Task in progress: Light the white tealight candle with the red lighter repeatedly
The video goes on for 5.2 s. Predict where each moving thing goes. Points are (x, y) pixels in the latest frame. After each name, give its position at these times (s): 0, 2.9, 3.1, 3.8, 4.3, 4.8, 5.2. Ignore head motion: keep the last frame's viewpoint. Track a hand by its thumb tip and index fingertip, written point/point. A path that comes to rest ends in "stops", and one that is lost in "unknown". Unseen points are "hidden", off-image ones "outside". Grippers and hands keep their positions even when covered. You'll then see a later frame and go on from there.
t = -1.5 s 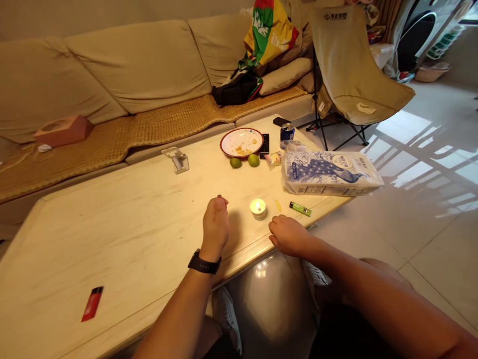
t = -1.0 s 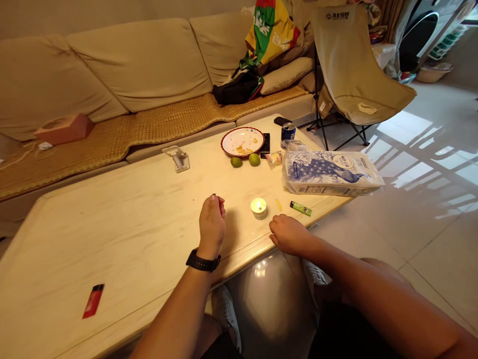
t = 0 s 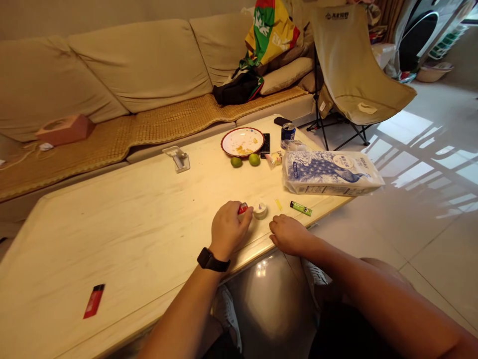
red lighter: (242, 208) hidden hidden hidden (223, 199) (235, 210) (249, 211)

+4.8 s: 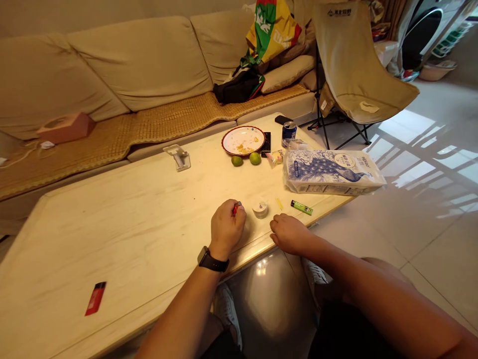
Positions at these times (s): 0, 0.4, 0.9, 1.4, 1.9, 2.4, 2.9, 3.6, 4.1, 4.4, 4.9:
red lighter: (235, 208) (250, 210) (252, 211) (221, 198) (222, 200) (222, 199) (227, 201) (252, 211) (247, 208) (224, 201) (225, 202)
left hand: (241, 207)/(240, 213) (253, 210)/(251, 215) (255, 213)/(252, 217) (216, 195)/(225, 202) (218, 193)/(226, 203) (219, 196)/(228, 204) (230, 199)/(233, 207) (255, 212)/(252, 217) (252, 209)/(248, 216) (219, 197)/(229, 203) (220, 196)/(230, 205)

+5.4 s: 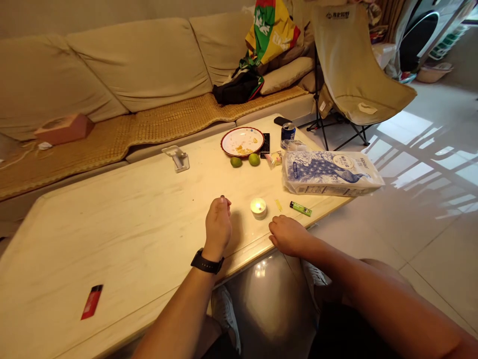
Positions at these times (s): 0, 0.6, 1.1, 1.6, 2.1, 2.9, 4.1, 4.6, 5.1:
red lighter: (224, 200) (241, 211) (249, 212) (221, 206) (219, 205) (225, 201) (250, 213) (223, 201) (223, 202)
left hand: (222, 198)/(231, 207) (247, 210)/(244, 216) (251, 213)/(249, 217) (215, 200)/(226, 204) (212, 198)/(223, 204) (225, 199)/(230, 208) (252, 214)/(249, 218) (218, 197)/(228, 205) unknown

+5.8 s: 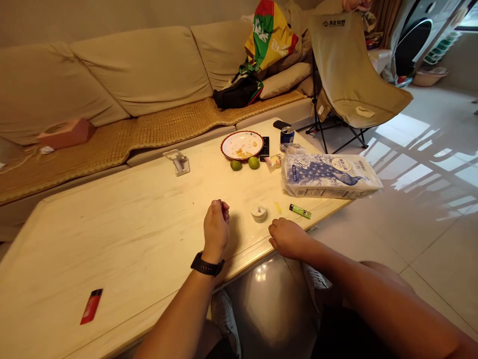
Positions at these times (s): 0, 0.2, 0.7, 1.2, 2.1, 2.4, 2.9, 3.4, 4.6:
red lighter: (223, 206) (223, 207) (248, 215) (249, 215) (217, 208) (220, 208) (221, 207) (221, 207) hidden
left hand: (214, 200)/(228, 209) (216, 201)/(229, 210) (252, 215)/(248, 221) (252, 216)/(250, 221) (210, 201)/(223, 208) (213, 200)/(225, 207) (213, 200)/(226, 208) (214, 200)/(226, 208) (233, 211)/(236, 226)
right hand: (271, 240)/(272, 235) (271, 240)/(272, 235) (271, 239)/(272, 235) (270, 240)/(272, 235) (271, 240)/(272, 236) (271, 240)/(272, 236) (271, 239)/(272, 235) (270, 240)/(272, 235) (280, 213)/(276, 216)

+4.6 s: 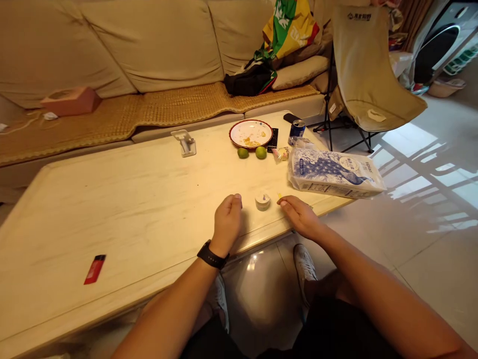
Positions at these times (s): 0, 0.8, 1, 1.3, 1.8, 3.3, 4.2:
right hand: (284, 204)/(278, 206) (270, 206)/(279, 202) (269, 204)/(277, 200) (269, 203)/(277, 198) (270, 204)/(275, 198) (278, 213)/(283, 214) (276, 210)/(284, 211)

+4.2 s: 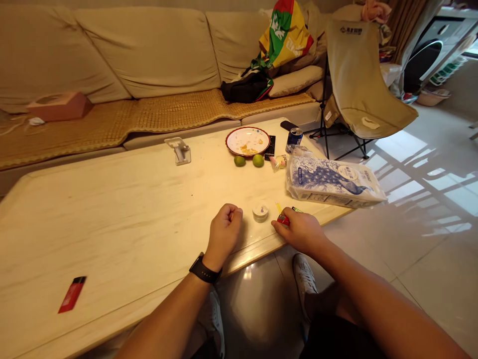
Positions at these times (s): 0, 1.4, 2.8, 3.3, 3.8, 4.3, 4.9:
red lighter: (284, 219) (274, 213) (284, 236) (294, 220) (291, 220) (278, 215) (275, 215)
right hand: (274, 222)/(284, 222) (266, 215)/(273, 205) (274, 239)/(277, 219) (291, 225)/(296, 220) (282, 222)/(293, 224) (270, 217)/(279, 213) (269, 216)/(276, 210)

